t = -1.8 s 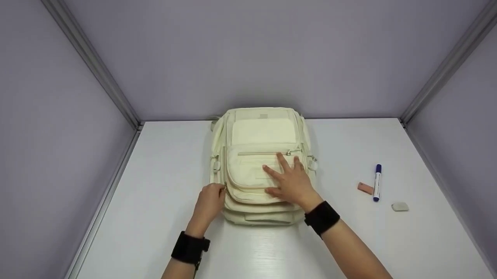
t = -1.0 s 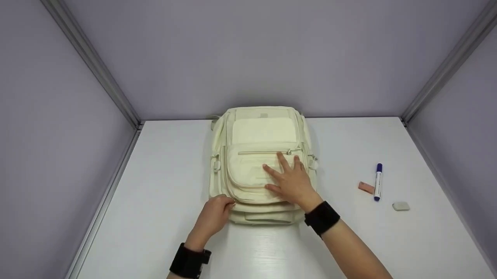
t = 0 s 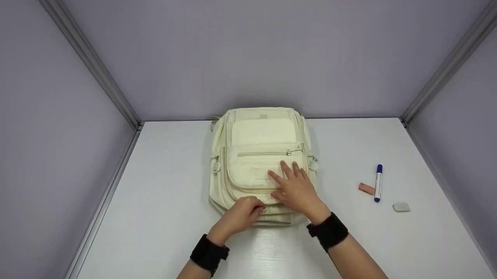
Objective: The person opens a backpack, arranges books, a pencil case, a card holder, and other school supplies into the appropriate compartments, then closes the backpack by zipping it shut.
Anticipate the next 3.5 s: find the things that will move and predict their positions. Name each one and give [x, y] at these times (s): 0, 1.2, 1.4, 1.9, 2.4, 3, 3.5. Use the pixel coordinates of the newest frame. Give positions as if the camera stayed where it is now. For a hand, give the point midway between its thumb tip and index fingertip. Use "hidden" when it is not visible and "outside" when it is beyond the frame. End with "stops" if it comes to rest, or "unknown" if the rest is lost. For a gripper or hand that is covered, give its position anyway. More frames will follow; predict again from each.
left hand: [265, 207] [260, 194] stops
right hand: [270, 182] [269, 206] [272, 206] [291, 203] [309, 193] [315, 170] [313, 157]

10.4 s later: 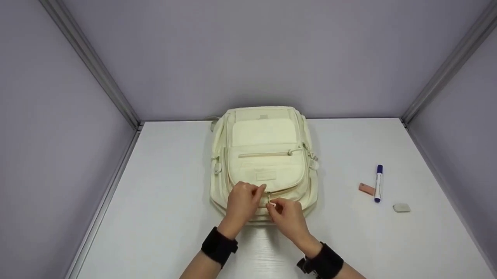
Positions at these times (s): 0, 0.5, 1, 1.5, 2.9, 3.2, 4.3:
left hand: [264, 190] [268, 194] [268, 193] [265, 193] [226, 176] [225, 167] [225, 155]
right hand: [267, 203] [271, 204] [272, 186] [276, 190] [282, 190] [282, 190] [277, 182]

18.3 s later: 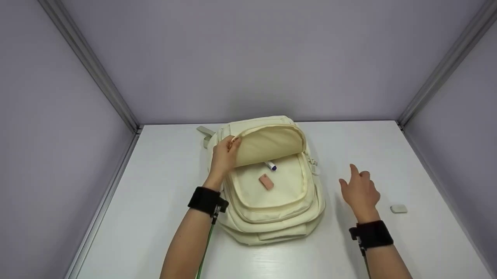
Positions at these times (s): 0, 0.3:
right hand: [346, 171] [364, 183]

